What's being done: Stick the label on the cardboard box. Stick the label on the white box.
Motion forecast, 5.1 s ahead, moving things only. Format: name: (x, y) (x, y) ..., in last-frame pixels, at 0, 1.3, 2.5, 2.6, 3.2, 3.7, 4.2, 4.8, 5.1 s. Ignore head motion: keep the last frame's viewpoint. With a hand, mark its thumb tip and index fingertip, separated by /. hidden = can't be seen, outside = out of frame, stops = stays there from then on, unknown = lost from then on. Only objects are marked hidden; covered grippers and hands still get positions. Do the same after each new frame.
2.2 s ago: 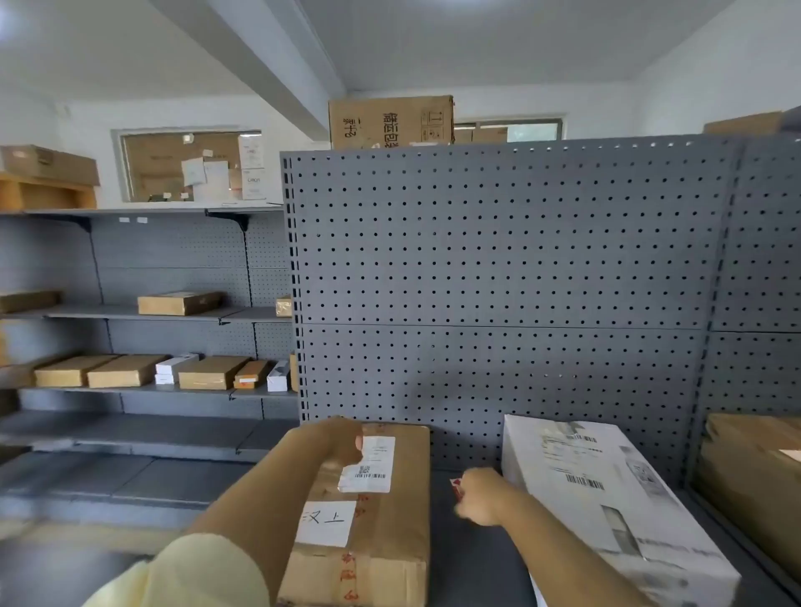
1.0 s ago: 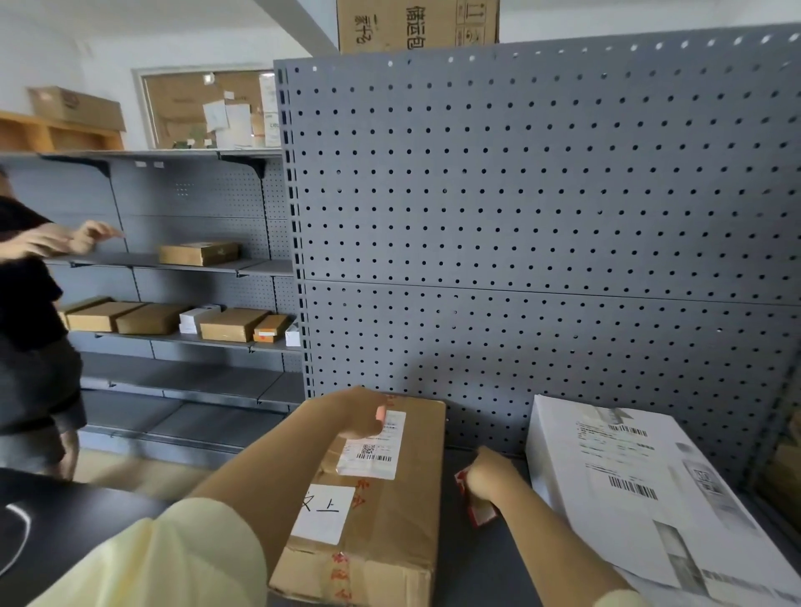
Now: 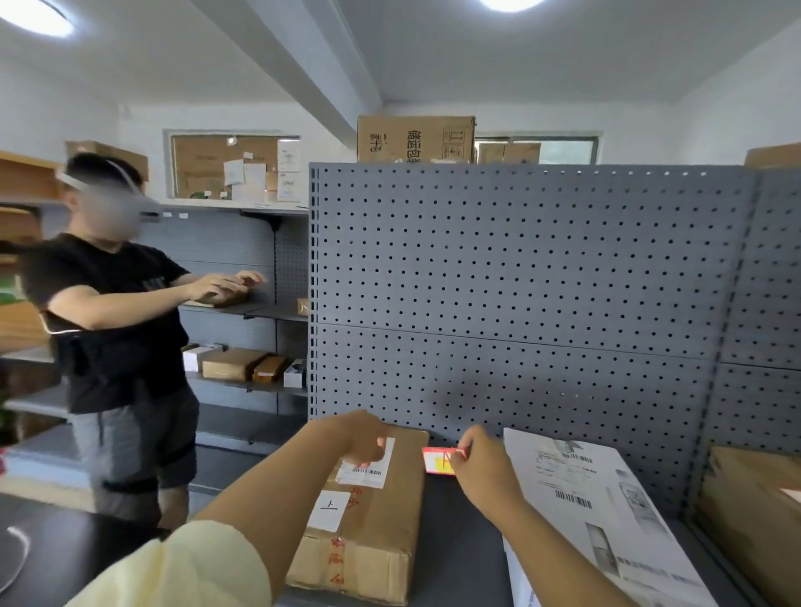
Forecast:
red and yellow label marked A: (443, 461) (347, 604) outside outside outside stops
left hand: (372, 449)/(378, 447) outside/(312, 604) (280, 588)/(312, 568) (291, 576)/(320, 556) (385, 490)/(397, 476) (581, 548)/(585, 528) outside outside outside
right hand: (458, 451)/(461, 450) (379, 604)/outside (371, 596)/(361, 588) (375, 592)/(369, 591) (448, 521)/(453, 501) (651, 594)/(645, 565) outside outside outside

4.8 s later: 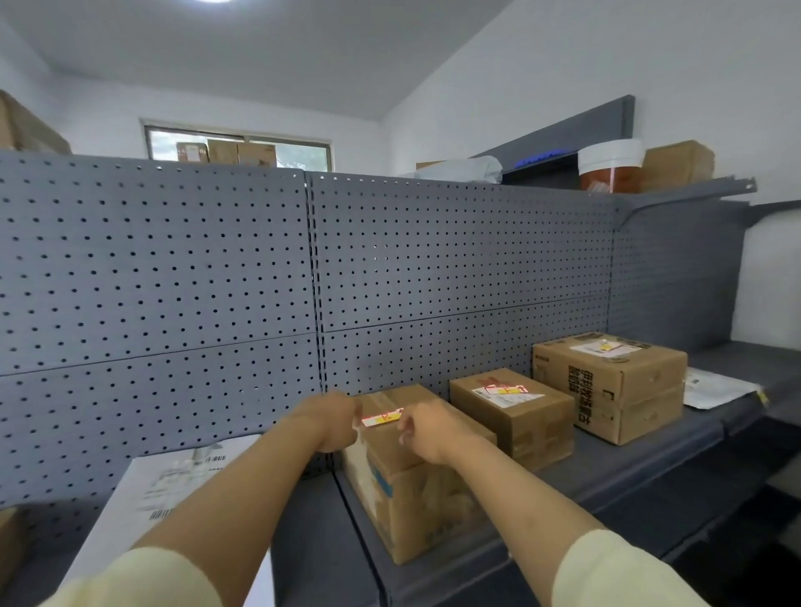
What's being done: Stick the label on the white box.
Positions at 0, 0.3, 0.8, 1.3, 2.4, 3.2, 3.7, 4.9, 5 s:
red and yellow label marked B: (382, 417) (382, 417) (376, 419) (381, 414) (269, 515) outside outside outside outside
left hand: (347, 427)/(357, 417) (355, 411)/(361, 407) (352, 397)/(357, 395) (354, 390)/(359, 389) (224, 503)/(241, 492) outside outside outside outside
right hand: (406, 431)/(400, 430) (404, 414)/(397, 413) (384, 413)/(376, 409) (395, 413)/(380, 407) (297, 486)/(277, 497) outside outside outside outside

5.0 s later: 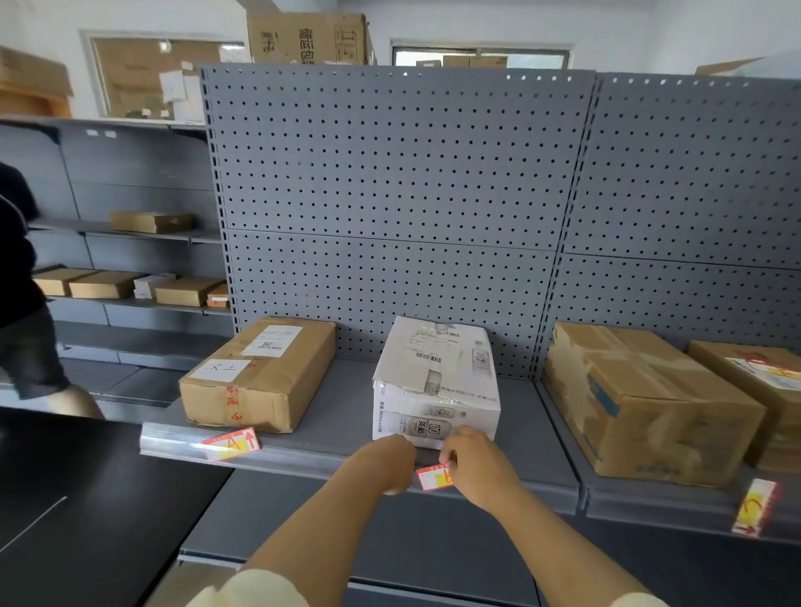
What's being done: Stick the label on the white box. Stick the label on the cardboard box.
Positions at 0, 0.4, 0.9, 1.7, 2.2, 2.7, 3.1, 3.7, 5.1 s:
red and yellow label marked B: (437, 477) (443, 474) (452, 471) stops
red and yellow label marked C: (755, 507) (755, 507) (755, 507) (755, 507) (755, 507) (763, 507) (753, 503) (712, 509) (749, 521)
left hand: (391, 467)/(400, 466) (394, 455)/(406, 455) (465, 433)/(482, 427) (707, 471)/(709, 469) (711, 473)/(710, 464) (732, 467)/(726, 458) (718, 458)/(709, 458) (661, 473)/(649, 476) outside
right hand: (453, 455)/(442, 458) (468, 454)/(450, 446) (536, 452)/(515, 439) outside/(781, 495) outside (779, 497)/(769, 500) (749, 481)/(733, 483) (709, 492)/(690, 489) outside

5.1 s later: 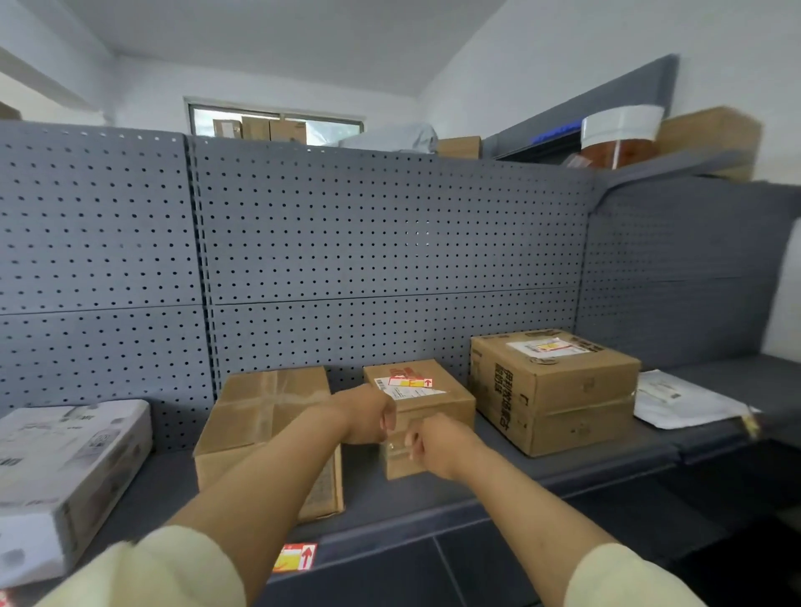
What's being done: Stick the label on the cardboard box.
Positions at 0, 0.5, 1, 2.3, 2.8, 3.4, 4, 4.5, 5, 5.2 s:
red and yellow label marked D: (551, 345) (551, 345) (551, 345) (563, 358) (574, 364) (585, 356) (515, 348) (437, 435) (444, 488) (439, 483)
left hand: (384, 432)/(391, 426) (501, 394)/(501, 387) (529, 359)/(531, 364) (534, 339)/(531, 345) (543, 344)/(539, 353) (529, 348)/(527, 358) (477, 365)/(472, 372) (406, 445)/(412, 445) (413, 520)/(430, 508) (411, 515)/(435, 498)
right hand: (417, 446)/(410, 448) (537, 401)/(530, 400) (555, 372)/(551, 374) (569, 345)/(568, 353) (583, 348)/(594, 351) (588, 353)/(603, 343) (516, 343)/(518, 337) (450, 428)/(439, 425) (454, 477)/(444, 478) (450, 473)/(441, 473)

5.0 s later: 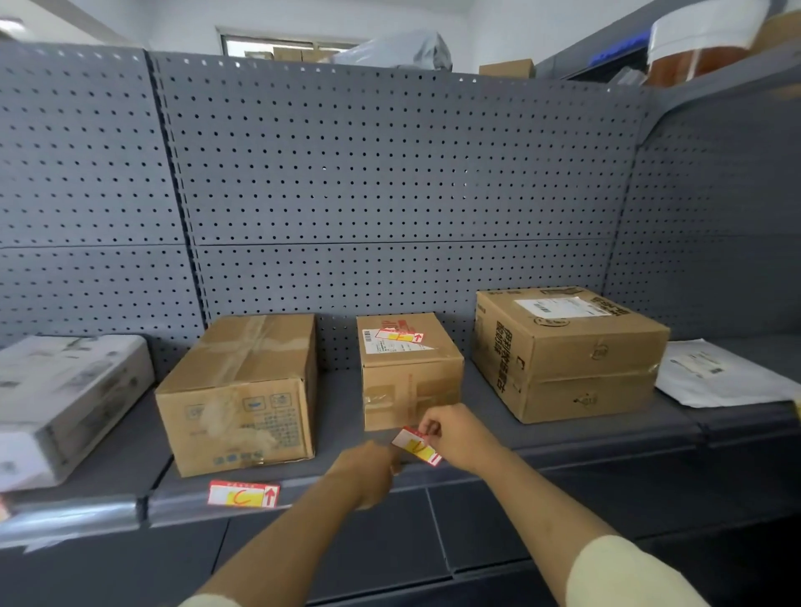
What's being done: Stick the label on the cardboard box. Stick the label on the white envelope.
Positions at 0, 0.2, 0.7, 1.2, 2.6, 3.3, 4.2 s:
red and yellow label marked D: (418, 446) (413, 441) (415, 449) (415, 464) hidden hidden hidden
left hand: (381, 473)/(403, 462) (379, 468)/(409, 454) (380, 473)/(402, 461) (375, 473)/(390, 471) (589, 428)/(592, 434) (716, 417)/(721, 426) (750, 383)/(757, 387)
right hand: (429, 436)/(418, 436) (425, 432)/(415, 430) (426, 441)/(418, 437) (435, 452)/(426, 445) unknown

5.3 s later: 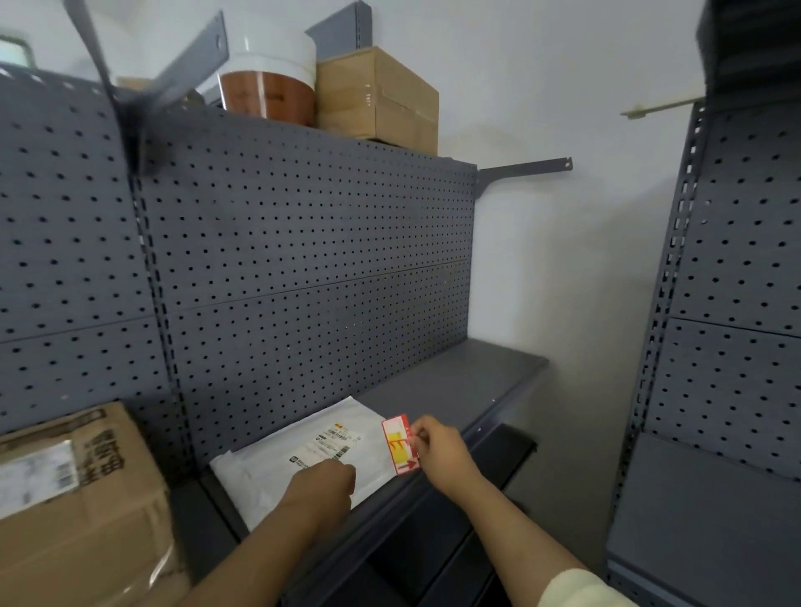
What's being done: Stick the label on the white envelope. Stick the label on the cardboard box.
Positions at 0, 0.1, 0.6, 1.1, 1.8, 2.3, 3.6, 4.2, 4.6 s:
red and yellow label marked E: (400, 444) (394, 453) (212, 564) outside outside outside outside hidden hidden
left hand: (341, 481)/(349, 476) (335, 487)/(341, 479) (160, 599)/(169, 575) outside outside outside outside unknown
right hand: (412, 437)/(409, 442) (406, 444)/(400, 447) (248, 527)/(232, 539) outside outside outside outside outside outside

